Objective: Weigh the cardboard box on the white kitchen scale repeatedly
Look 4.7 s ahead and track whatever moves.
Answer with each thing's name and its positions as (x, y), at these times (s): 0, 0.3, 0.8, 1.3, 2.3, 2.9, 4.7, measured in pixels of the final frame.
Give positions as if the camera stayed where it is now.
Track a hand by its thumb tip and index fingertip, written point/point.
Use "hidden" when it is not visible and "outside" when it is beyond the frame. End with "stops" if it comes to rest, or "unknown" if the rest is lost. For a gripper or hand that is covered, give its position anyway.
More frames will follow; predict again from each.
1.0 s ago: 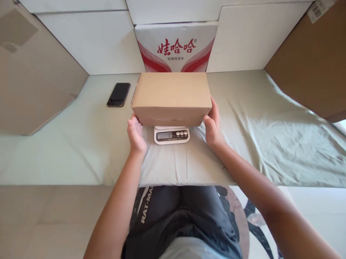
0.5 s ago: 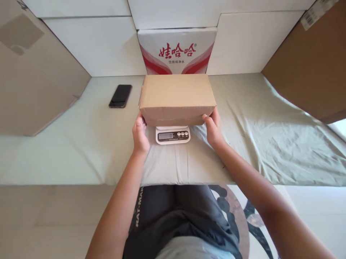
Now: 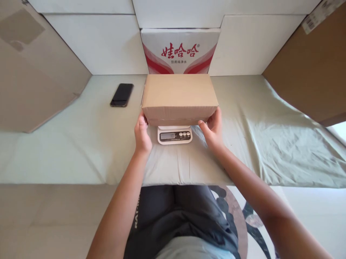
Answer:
small brown cardboard box: (180, 100) (180, 100) (180, 99) (180, 99) (180, 99) (180, 99) (174, 83)
left hand: (138, 119)/(149, 107) (138, 119)/(149, 107) (136, 118)/(145, 105) (137, 117)/(147, 105) (136, 118)/(147, 105) (137, 119)/(148, 106) (143, 88)/(151, 87)
right hand: (199, 122)/(209, 101) (206, 122)/(225, 99) (210, 133)/(214, 116) (180, 148)/(182, 148) (181, 148)/(184, 149) (214, 127)/(220, 109) (181, 133)/(179, 108)

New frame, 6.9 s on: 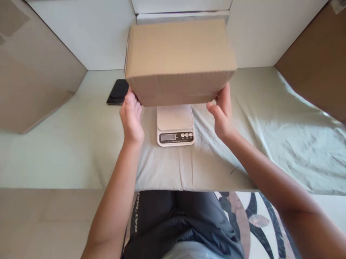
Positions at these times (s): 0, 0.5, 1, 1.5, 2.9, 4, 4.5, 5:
small brown cardboard box: (180, 63) (179, 96) (178, 96) (178, 96) (177, 97) (173, 78) stops
left hand: (129, 93)/(143, 83) (136, 122)/(147, 109) (107, 118)/(120, 102) (97, 114)/(119, 104) (139, 126)/(144, 106) (138, 86)/(147, 84) (141, 86)/(150, 84) (140, 87)/(147, 83)
right hand: (206, 104)/(210, 78) (204, 126)/(206, 102) (232, 110)/(237, 94) (225, 110)/(226, 99) (217, 115)/(207, 98) (214, 80)/(193, 76) unknown

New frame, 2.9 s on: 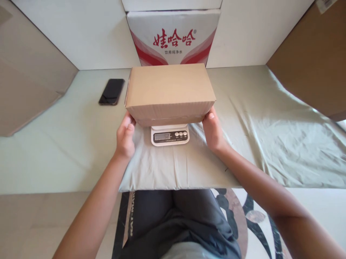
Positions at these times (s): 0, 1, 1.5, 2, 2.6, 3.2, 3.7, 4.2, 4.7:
small brown cardboard box: (170, 95) (166, 77) (166, 78) (167, 77) (165, 67) (170, 88) (172, 94) stops
left hand: (131, 125)/(136, 106) (130, 85)/(140, 84) (134, 85)/(143, 83) (133, 86)/(140, 82) (134, 82)/(142, 78) (131, 121)/(138, 107) (133, 122)/(139, 108) (121, 125)/(123, 104) (115, 125)/(127, 104)
right hand: (209, 113)/(199, 95) (207, 78)/(186, 74) unknown

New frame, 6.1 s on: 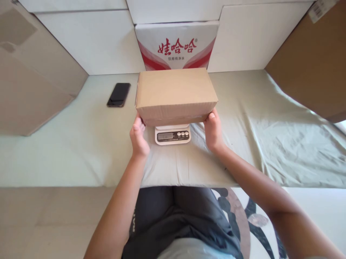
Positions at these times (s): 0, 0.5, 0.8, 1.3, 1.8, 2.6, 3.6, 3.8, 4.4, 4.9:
small brown cardboard box: (175, 97) (178, 65) (176, 75) (173, 79) (173, 79) (173, 89) (173, 97) stops
left hand: (133, 125)/(146, 110) (138, 84)/(151, 78) (138, 83)/(151, 83) (136, 83)/(152, 85) (137, 83)/(149, 83) (129, 117)/(142, 103) (128, 123)/(145, 109) (126, 123)/(142, 108) (116, 123)/(134, 105) (119, 122)/(137, 105)
right hand: (211, 113)/(201, 101) (208, 79)/(205, 67) (197, 82)/(196, 78) (192, 86)/(194, 81) (194, 85)/(193, 81) (196, 116)/(202, 91) (195, 121)/(199, 101) (197, 121)/(200, 99) (212, 112)/(217, 94) (210, 113)/(211, 96)

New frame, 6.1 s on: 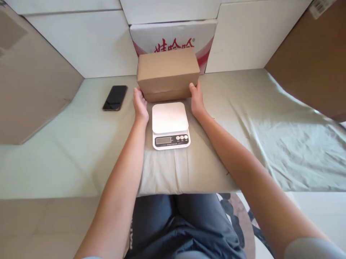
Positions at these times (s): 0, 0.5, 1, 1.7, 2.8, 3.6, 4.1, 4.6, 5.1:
small brown cardboard box: (168, 75) (168, 82) (168, 80) (168, 78) (170, 94) (171, 100) stops
left hand: (130, 86)/(145, 81) (133, 86)/(147, 85) (125, 91)/(138, 83) (132, 89)/(143, 82) (122, 122)/(137, 108) (121, 123)/(137, 112) (121, 122)/(135, 110) (102, 116)/(126, 99) (109, 124)/(141, 114)
right hand: (193, 82)/(190, 72) (187, 86)/(188, 84) unknown

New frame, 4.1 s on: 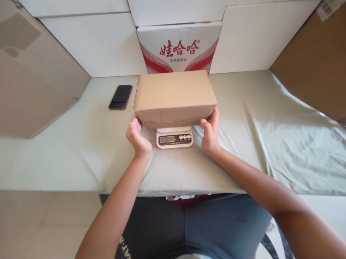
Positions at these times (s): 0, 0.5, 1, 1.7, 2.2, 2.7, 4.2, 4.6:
small brown cardboard box: (175, 99) (174, 100) (175, 99) (177, 83) (174, 78) (173, 81) (180, 95) (173, 103)
left hand: (126, 120)/(140, 109) (109, 114)/(131, 98) (116, 122)/(146, 113) (123, 102)/(146, 99) (132, 84)/(152, 85) (133, 85)/(153, 87) (126, 138)/(141, 118) (128, 134)/(142, 118)
right hand: (202, 120)/(205, 104) (221, 107)/(215, 98) (213, 111)/(203, 98) (216, 95)/(203, 84) unknown

